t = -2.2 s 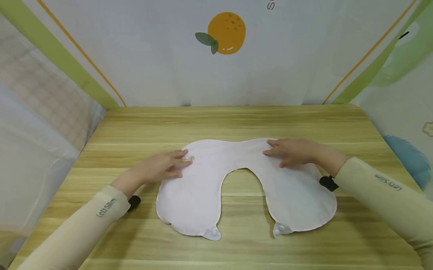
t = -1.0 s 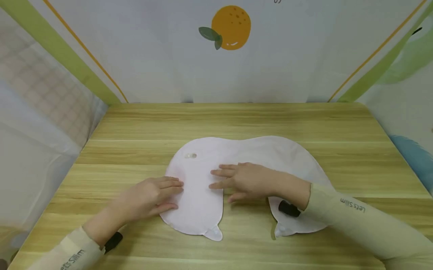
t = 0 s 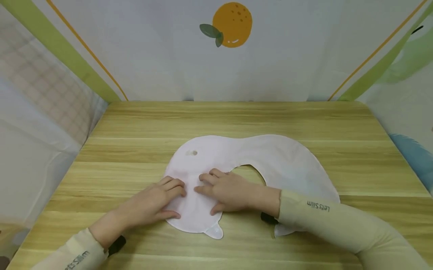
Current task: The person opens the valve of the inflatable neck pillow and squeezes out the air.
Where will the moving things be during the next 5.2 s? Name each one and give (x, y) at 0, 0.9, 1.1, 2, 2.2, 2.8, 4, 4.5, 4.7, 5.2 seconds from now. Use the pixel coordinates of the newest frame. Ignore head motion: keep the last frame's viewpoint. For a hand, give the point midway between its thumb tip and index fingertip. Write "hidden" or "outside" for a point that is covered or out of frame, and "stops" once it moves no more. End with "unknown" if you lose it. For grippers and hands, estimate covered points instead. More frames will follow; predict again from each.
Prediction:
left hand: (180, 207) (185, 211) (185, 209) (185, 187) (191, 179) (174, 185) (186, 189) (185, 192) (186, 179) (190, 173)
right hand: (199, 202) (201, 184) (203, 176) (200, 168) (200, 168) (201, 171) (193, 187) (208, 170) (207, 163) (195, 167)

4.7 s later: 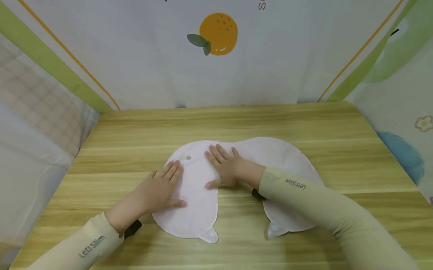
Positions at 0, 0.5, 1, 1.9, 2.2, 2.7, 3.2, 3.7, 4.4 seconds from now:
left hand: (180, 186) (183, 179) (180, 182) (188, 160) stops
right hand: (201, 169) (188, 173) (198, 165) (192, 161) (196, 160) (207, 159) (221, 157) (220, 156) (232, 157)

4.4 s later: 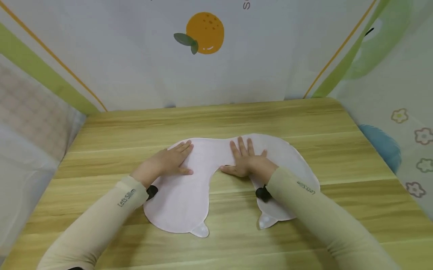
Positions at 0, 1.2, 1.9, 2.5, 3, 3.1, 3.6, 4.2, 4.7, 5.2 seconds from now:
right hand: (223, 154) (240, 158) (252, 162) (250, 176) (266, 178) (270, 177) (286, 181) (270, 188) (268, 200) (278, 193)

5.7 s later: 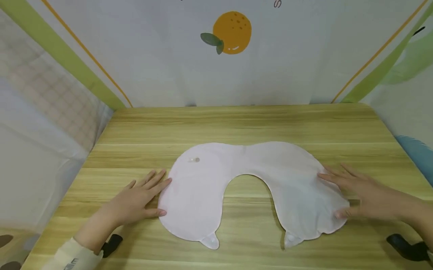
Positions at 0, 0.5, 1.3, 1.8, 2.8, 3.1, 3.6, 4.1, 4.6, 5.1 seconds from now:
pale pink inflatable neck pillow: (245, 164) (246, 164) (246, 166) (245, 166) (245, 160) (245, 158) (244, 152) (243, 145) (241, 137) (240, 130)
left hand: (167, 196) (181, 203) (187, 205) (187, 205) (187, 198) (188, 195) (188, 186) (189, 177) (189, 168) unknown
right hand: (321, 195) (299, 201) (295, 208) (294, 208) (290, 199) (290, 196) (288, 186) (284, 177) (280, 165) (277, 156)

